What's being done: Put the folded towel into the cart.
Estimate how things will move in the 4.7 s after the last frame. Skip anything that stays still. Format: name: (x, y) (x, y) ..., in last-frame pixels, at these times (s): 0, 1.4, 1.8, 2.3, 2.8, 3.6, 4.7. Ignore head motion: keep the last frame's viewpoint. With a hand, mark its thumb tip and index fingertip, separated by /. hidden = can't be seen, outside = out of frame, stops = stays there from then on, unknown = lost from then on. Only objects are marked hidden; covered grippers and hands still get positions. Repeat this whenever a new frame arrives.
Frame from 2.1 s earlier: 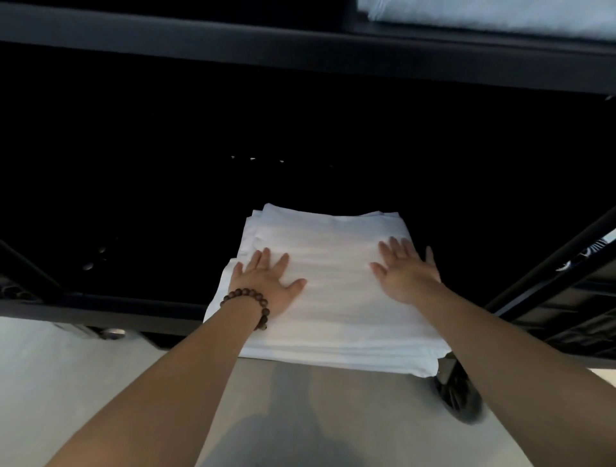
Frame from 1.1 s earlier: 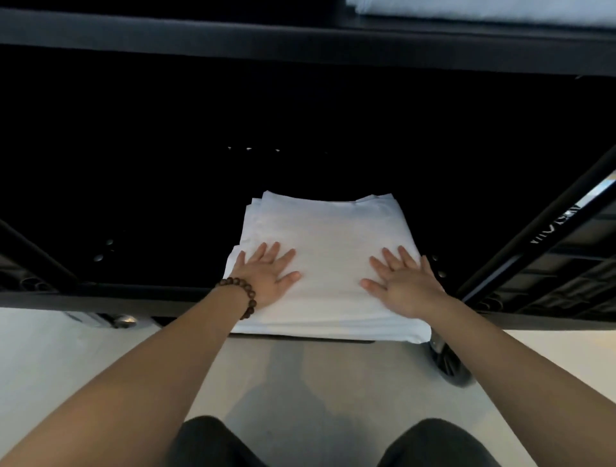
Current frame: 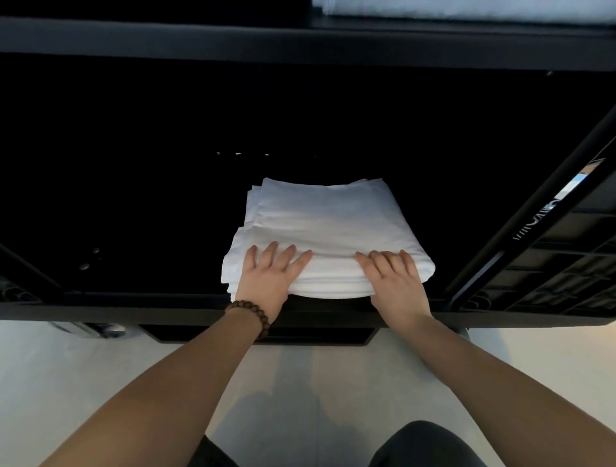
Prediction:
folded white towel stack: (325, 238) (324, 228) (322, 228) (324, 222) stops
left hand: (283, 286)/(308, 245) (316, 255)/(307, 231) (290, 268)/(283, 240) (290, 263)/(281, 236) (319, 232)/(315, 210) (309, 241)/(282, 216) (299, 287)/(282, 256)
right hand: (382, 298)/(360, 254) (345, 250)/(352, 230) (368, 272)/(380, 241) (366, 264)/(377, 236) (353, 220)/(356, 201) (364, 230)/(377, 210) (384, 273)/(400, 236)

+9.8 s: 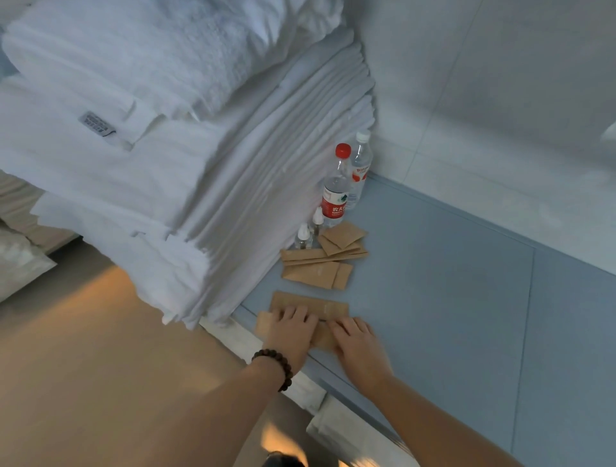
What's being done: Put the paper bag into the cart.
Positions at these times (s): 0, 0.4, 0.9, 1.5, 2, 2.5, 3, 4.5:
long narrow brown paper bag: (306, 332) (286, 334) (271, 339) (295, 316) (284, 314) (270, 309) (263, 312) outside
pair of slim brown paper bags: (310, 306) (308, 306) (302, 308) (307, 305) (297, 309) (283, 304) (276, 307) outside
pair of wide brown paper bags: (318, 274) (318, 274) (318, 274) (318, 274) (318, 274) (318, 274) (314, 276) (182, 416)
left hand: (304, 333)/(312, 317) (280, 330)/(289, 324) (265, 332)/(271, 328) (295, 321)/(297, 314) (287, 313)/(294, 305) (255, 305)/(267, 301) (247, 309)/(259, 305) outside
right hand: (340, 339)/(326, 318) (330, 310)/(330, 310) (325, 319)/(319, 300) (324, 303)/(312, 302) (315, 316)/(309, 308) (320, 270)/(324, 262) (332, 282)/(314, 264) (204, 405)/(201, 406)

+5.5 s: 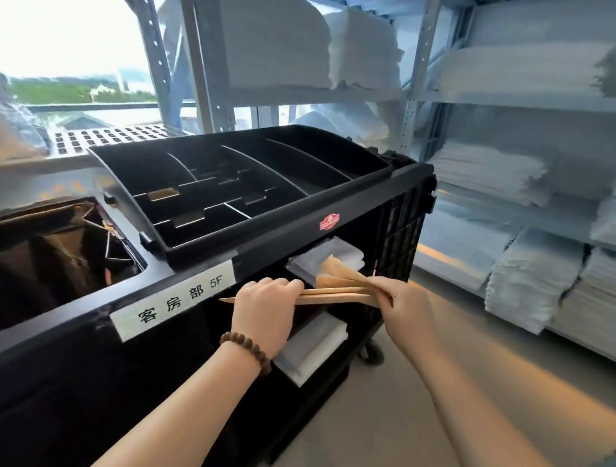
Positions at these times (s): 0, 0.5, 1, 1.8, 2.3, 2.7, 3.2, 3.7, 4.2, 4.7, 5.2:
long narrow brown paper bag: (300, 299) (242, 227) (227, 180) (217, 172) (221, 174) (229, 175) (234, 165) (252, 137) (242, 136) (220, 141) (194, 203)
pair of slim brown paper bags: (313, 291) (254, 221) (232, 174) (220, 167) (224, 169) (232, 172) (234, 167) (233, 155) (222, 158) (164, 154) (143, 152)
pair of wide brown paper bags: (345, 277) (292, 203) (280, 167) (259, 207) (261, 212) stops
left hand: (292, 297)/(299, 293) (242, 241)/(242, 227) (216, 189)/(221, 181) (206, 179)/(211, 170) (211, 179)/(215, 172) (217, 181)/(222, 172) (228, 172)/(233, 162) (237, 151)/(196, 132) (230, 154)/(224, 149) (166, 148)/(152, 137) (147, 151)/(136, 140)
right hand: (373, 285)/(358, 281) (314, 207)/(307, 200) (298, 166)/(288, 163) (273, 196)/(267, 201) (274, 211)/(263, 206) (277, 171)/(254, 143) (250, 172)/(243, 169) (245, 153)/(239, 151) (237, 153)/(232, 156) (228, 150)/(223, 151) (212, 192)/(198, 201)

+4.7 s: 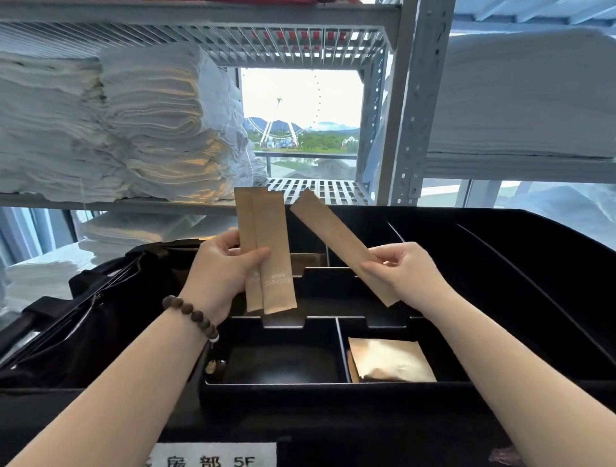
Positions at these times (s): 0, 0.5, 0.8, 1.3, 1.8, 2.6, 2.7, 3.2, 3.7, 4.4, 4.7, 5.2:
long narrow brown paper bag: (345, 246) (294, 308) (283, 318) (292, 318) stops
pair of slim brown paper bags: (265, 250) (240, 241) (257, 244) (274, 241) (297, 242) (305, 284) (306, 284) (303, 293) (301, 292) (292, 301) stops
left hand: (269, 243)/(261, 227) (250, 242)/(246, 226) (265, 243)/(261, 228) (278, 239)/(272, 225) (295, 233)/(255, 186) (277, 284)/(289, 285) (276, 285)/(290, 287) (273, 301)/(279, 305) (297, 314)/(278, 326) (305, 305)/(296, 294) (335, 297)/(330, 278) (491, 356)/(484, 315)
right hand: (357, 258)/(353, 255) (328, 298)/(309, 301) (328, 309)/(307, 314) (301, 270)/(297, 263) (316, 270)/(315, 266) (335, 290)/(308, 281) (333, 290)/(306, 281) (326, 303)/(316, 297) (318, 301)/(329, 318) (314, 306)/(312, 302) (347, 293)/(343, 273) (518, 356)/(512, 326)

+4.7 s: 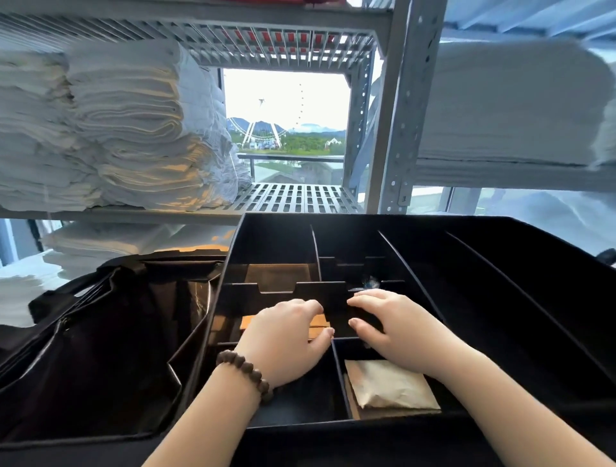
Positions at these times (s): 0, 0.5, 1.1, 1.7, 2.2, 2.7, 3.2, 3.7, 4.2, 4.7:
left hand: (335, 321)/(328, 299) (511, 391)/(499, 343) outside unknown
right hand: (348, 316)/(341, 292) (540, 390)/(529, 355) unknown

